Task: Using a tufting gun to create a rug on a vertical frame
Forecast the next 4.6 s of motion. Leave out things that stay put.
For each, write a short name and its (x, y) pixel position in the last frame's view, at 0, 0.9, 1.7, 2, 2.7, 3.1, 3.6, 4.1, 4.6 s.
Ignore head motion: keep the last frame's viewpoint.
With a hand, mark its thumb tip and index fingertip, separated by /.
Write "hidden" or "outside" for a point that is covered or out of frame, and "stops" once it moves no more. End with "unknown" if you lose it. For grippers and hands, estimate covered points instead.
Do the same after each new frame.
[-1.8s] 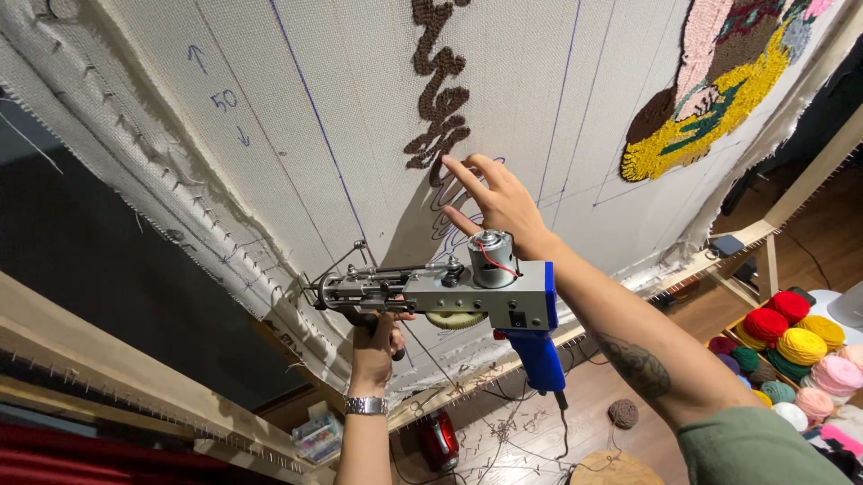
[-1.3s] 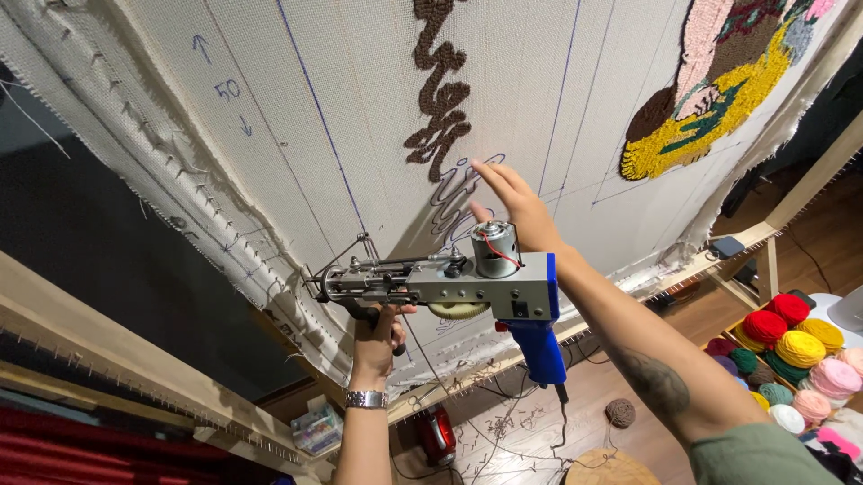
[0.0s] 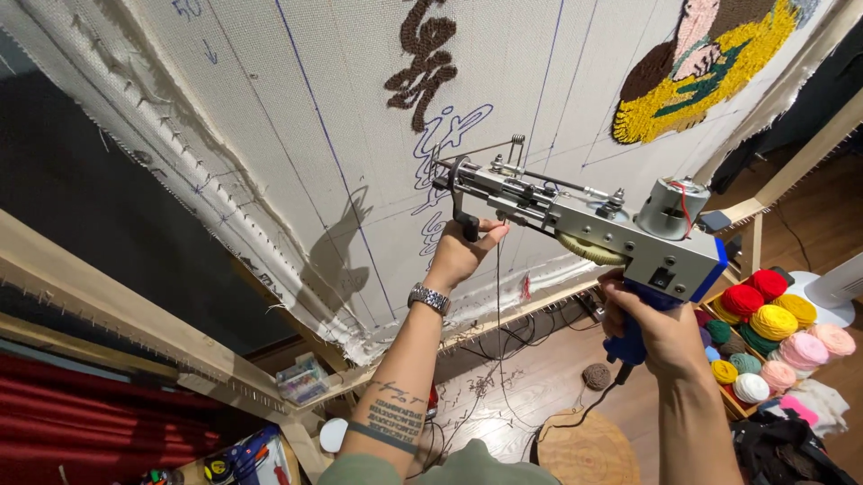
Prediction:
silver and blue tufting gun: (600, 229) (576, 206) (560, 197) (546, 194) (520, 191) (519, 182) (550, 193) (590, 200) (577, 207)
brown yarn strand: (499, 283) (502, 263) (492, 258) (496, 254) (478, 247) (490, 248) (493, 254) (505, 256) (506, 265)
left hand: (508, 229)/(502, 222) (493, 206)/(483, 195) (486, 201)/(477, 188) (480, 192)/(470, 182) (458, 179)/(457, 174) (461, 171)/(454, 165) (483, 196)/(477, 177) (504, 192)/(507, 182) (504, 207)/(506, 200)
right hand: (609, 288)/(609, 296) (583, 271)/(585, 271) (565, 259)/(569, 261) (550, 251)/(557, 264) (513, 246)/(520, 266) (520, 235)/(525, 253) (555, 252)/(557, 257) (592, 262)/(589, 266) (581, 270)/(586, 279)

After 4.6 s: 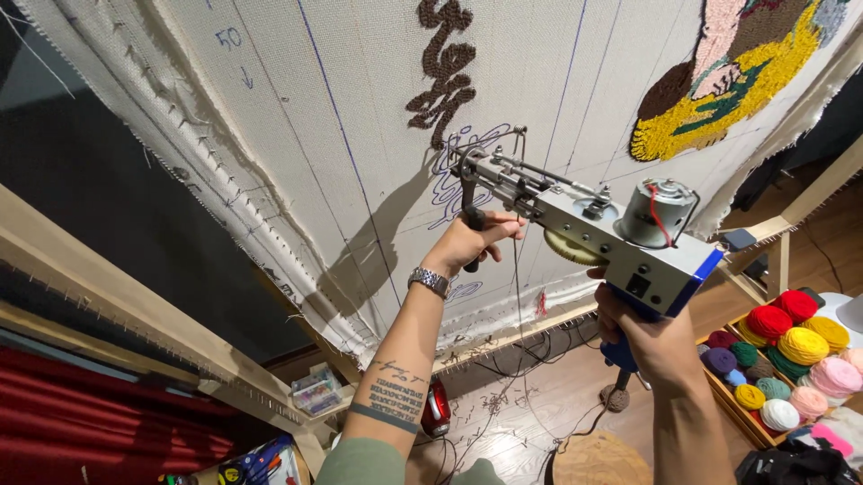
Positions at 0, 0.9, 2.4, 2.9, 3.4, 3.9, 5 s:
silver and blue tufting gun: (588, 228) (553, 213) (610, 222) (591, 227) (582, 223) (591, 226) (526, 212)
brown yarn strand: (518, 283) (503, 270) (519, 275) (517, 288) (509, 283) (507, 279) (491, 271)
left hand: (516, 226)/(518, 219) (499, 210)/(494, 202) (526, 218)/(531, 215) (518, 238)/(519, 229) (514, 231)/(515, 222) (517, 231)/(519, 226) (494, 203)/(490, 195)
right hand: (591, 291)/(597, 300) (558, 267)/(555, 258) (620, 295)/(614, 275) (602, 288)/(611, 308) (594, 284)/(602, 298) (602, 288)/(603, 284) (546, 265)/(555, 274)

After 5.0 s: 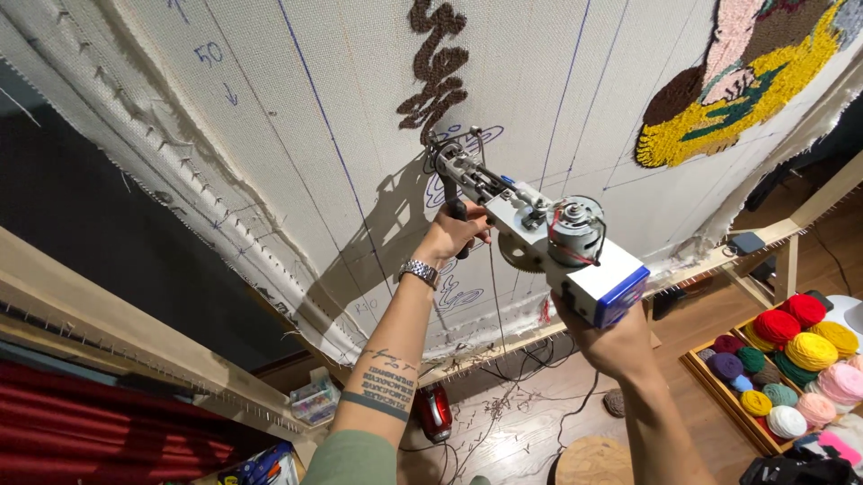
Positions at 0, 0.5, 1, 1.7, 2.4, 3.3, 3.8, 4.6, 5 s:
silver and blue tufting gun: (533, 232) (540, 216) (553, 215) (617, 247) (639, 253) (589, 258) (574, 251) (532, 229) (541, 219)
brown yarn strand: (495, 290) (498, 277) (503, 272) (534, 297) (540, 305) (512, 317) (515, 310) (499, 282) (501, 269)
left hand: (499, 218)/(494, 209) (499, 209)/(494, 199) (498, 207)/(495, 196) (536, 236)/(533, 224) (547, 246)/(550, 227) (522, 263)/(524, 253) (522, 254)/(520, 242) (484, 220)/(478, 211) (486, 212)/(478, 201)
right hand: (555, 295)/(565, 304) (548, 279)/(545, 298) (558, 271)/(562, 299) (634, 327)/(627, 313) (654, 338)/(643, 309) (600, 327)/(606, 355) (580, 320)/(586, 344) (536, 293)/(534, 292) (545, 283)/(540, 269)

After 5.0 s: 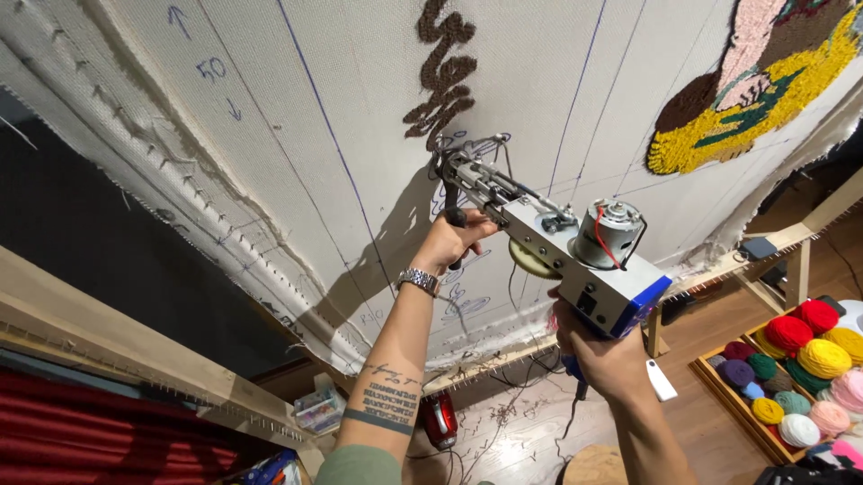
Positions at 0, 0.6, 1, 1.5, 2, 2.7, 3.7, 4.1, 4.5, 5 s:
silver and blue tufting gun: (553, 238) (557, 232) (575, 244) (638, 282) (667, 301) (665, 302) (481, 300) (474, 321) (474, 323) (480, 331)
brown yarn strand: (511, 290) (520, 290) (522, 296) (570, 331) (580, 337) (580, 337) (455, 365) (452, 380) stops
left hand: (495, 228)/(486, 216) (498, 223)/(491, 220) (514, 231)/(514, 226) (554, 260)/(542, 259) (468, 207)/(474, 203) (490, 244)/(483, 226) (413, 316)/(410, 322) (400, 320)/(405, 314) stops
right hand: (559, 309)/(553, 293) (560, 305)/(561, 289) (583, 318)/(571, 295) (654, 370)/(639, 339) (678, 391)/(677, 363) (677, 391)/(671, 367) (520, 216)/(511, 213) (456, 192)/(447, 179) (456, 193)/(448, 185) (455, 178)/(455, 175)

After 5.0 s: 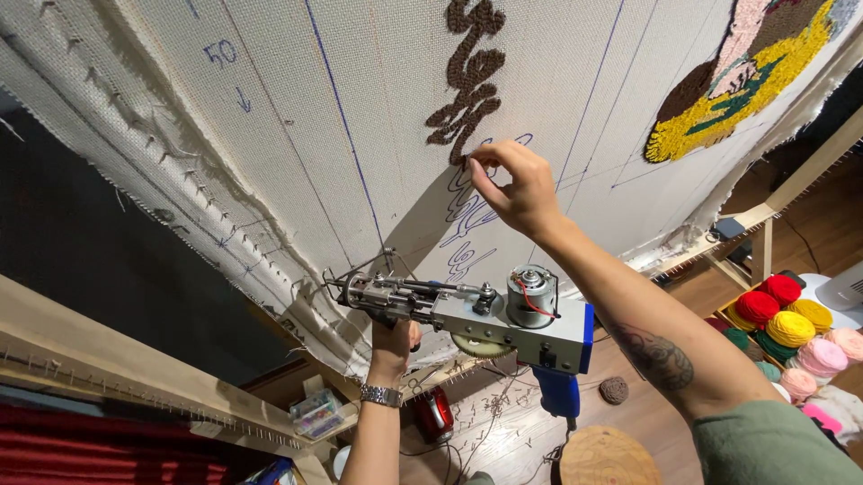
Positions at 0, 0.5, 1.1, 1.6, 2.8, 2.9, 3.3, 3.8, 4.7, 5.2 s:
silver and blue tufting gun: (485, 319) (486, 318) (487, 317) (489, 324) (507, 302) (517, 289) (634, 281) (711, 296) (693, 300) (660, 267)
brown yarn strand: (472, 370) (472, 370) (472, 370) (472, 370) (494, 353) (503, 350) (594, 383) (647, 386) (608, 387) (612, 367)
left hand: (408, 317)/(413, 309) (409, 320)/(415, 312) (410, 320)/(412, 305) (412, 322)/(411, 302) (442, 306)/(443, 306) (454, 302)/(451, 306) (534, 297)/(524, 291) (599, 302)/(585, 298) (582, 316)/(573, 312) (572, 280)/(561, 278)
right hand: (471, 161)/(471, 158) (459, 157)/(467, 155) (485, 164)/(482, 161) (464, 157)/(469, 158) (533, 249)/(516, 258) (593, 299)/(583, 297) (718, 366)/(702, 360) (765, 383)/(757, 378) (745, 386)/(745, 381) (778, 342)/(741, 308)

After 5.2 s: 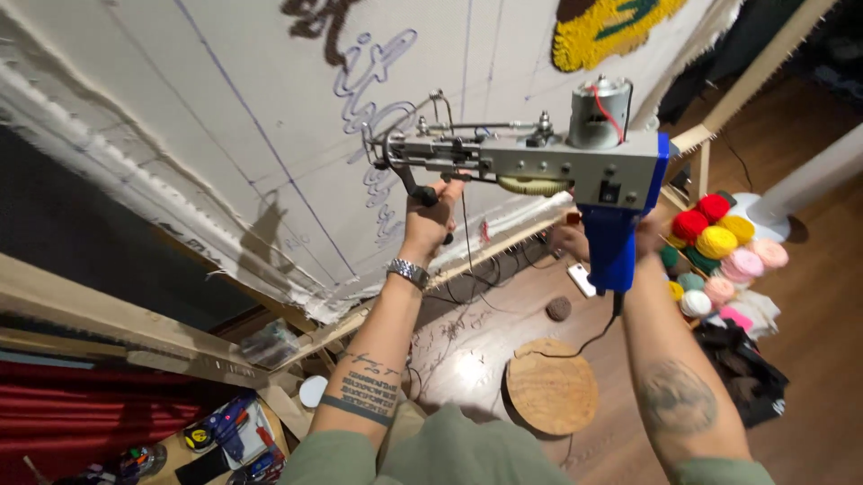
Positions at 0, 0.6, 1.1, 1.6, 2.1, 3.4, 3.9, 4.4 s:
silver and blue tufting gun: (539, 163) (498, 146) (484, 164) (472, 163) (496, 147) (527, 121) (501, 122) (496, 123)
brown yarn strand: (468, 242) (622, 312) (610, 121) (447, 199) (407, 266) (422, 214) (430, 200) (426, 201)
left hand: (460, 181)/(456, 182) (422, 163)/(417, 180) (419, 175)/(418, 194) (406, 184)/(402, 204) (416, 175)/(417, 182) (428, 132)/(429, 119) (421, 135)/(421, 125) (418, 136)/(418, 123)
right hand: (613, 212)/(590, 187) (669, 314)/(687, 317) (661, 98)/(654, 97) (556, 201)/(551, 183) (528, 195)/(531, 199) (545, 184)/(538, 180) (513, 185)/(513, 182) (506, 182)/(505, 183)

